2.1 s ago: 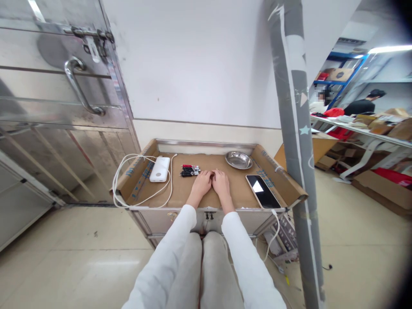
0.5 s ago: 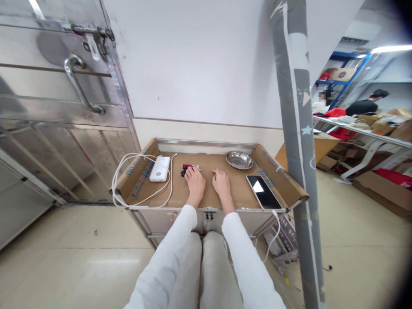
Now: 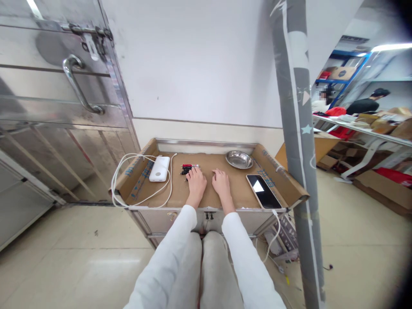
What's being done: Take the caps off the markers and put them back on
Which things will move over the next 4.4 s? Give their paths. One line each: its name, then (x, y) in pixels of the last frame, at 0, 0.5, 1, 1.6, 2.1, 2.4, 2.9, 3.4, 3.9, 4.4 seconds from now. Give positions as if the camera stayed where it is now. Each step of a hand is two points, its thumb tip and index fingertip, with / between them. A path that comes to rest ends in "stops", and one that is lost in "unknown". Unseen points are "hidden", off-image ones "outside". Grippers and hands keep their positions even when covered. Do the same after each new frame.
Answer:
black-capped marker: (194, 175) (200, 174) (207, 173) (209, 172) (208, 170) (208, 170) (207, 172) stops
left hand: (200, 176)/(199, 172) (203, 176)/(202, 172) (207, 174)/(207, 174) (209, 172)/(208, 172) (206, 170)/(206, 167) (205, 169)/(205, 167) (204, 169)/(205, 168) (206, 173)/(207, 174) stops

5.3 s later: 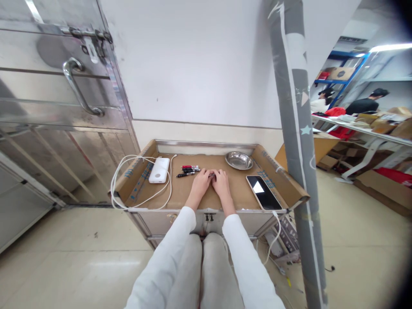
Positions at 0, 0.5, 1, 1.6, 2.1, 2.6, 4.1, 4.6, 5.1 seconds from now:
left hand: (211, 176)/(212, 174) (212, 173)/(211, 167) (203, 170)/(205, 167) (209, 173)/(210, 174) (209, 173)/(213, 172) (209, 176)/(214, 174) (203, 175)/(208, 174) stops

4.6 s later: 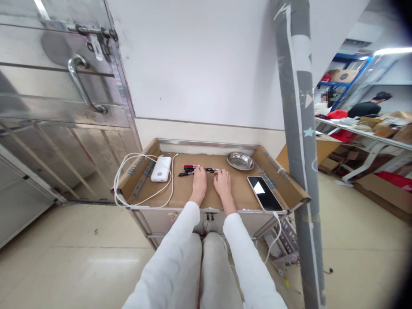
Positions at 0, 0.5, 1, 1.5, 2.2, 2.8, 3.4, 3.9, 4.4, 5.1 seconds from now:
black-capped marker: (187, 173) (187, 173) (187, 173) (187, 173) (186, 174) (191, 174) (192, 174) (192, 173) (197, 174) (209, 172)
left hand: (203, 173)/(207, 171) (206, 173)/(207, 174) (206, 174)/(206, 172) (206, 175)/(207, 172) (197, 174)/(195, 169) (202, 173)/(202, 172) (204, 173)/(203, 173) (202, 173)/(202, 170) (204, 174)/(204, 170) (214, 174)/(212, 171)

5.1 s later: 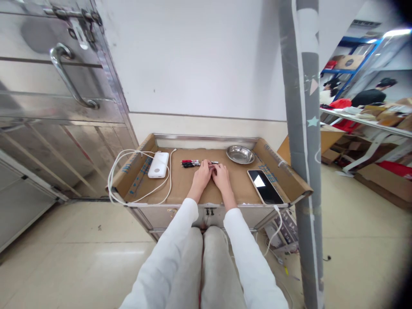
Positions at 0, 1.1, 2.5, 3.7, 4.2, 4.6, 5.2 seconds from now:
left hand: (212, 168)/(211, 166) (208, 164)/(208, 163) (210, 165)/(210, 165) (207, 162)/(206, 162) (209, 164)/(208, 164) stops

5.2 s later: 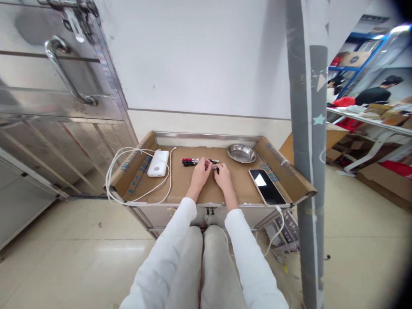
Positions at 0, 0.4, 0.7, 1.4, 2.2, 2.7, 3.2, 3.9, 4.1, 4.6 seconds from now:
left hand: (211, 164)/(210, 165) (213, 167)/(213, 167) (212, 172)/(214, 169) (215, 169)/(216, 166) (214, 164)/(212, 158) (212, 162)/(213, 155) (213, 164)/(216, 156) (210, 162)/(211, 159) (209, 162)/(210, 161) (207, 167)/(211, 166)

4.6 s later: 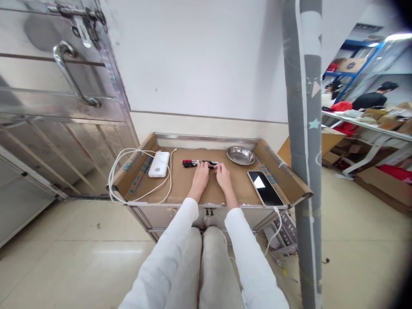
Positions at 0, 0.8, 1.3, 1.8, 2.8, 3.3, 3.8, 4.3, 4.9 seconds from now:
black-capped marker: (212, 167) (219, 170) (213, 168) stops
left hand: (207, 168)/(210, 168) (219, 180)/(225, 175) (216, 174)/(219, 174) (214, 168)/(215, 169) (209, 169)/(208, 169) stops
right hand: (219, 166)/(214, 168) (236, 164)/(231, 165) (230, 165)/(226, 166) (220, 167)/(216, 168) (216, 171)/(213, 167) stops

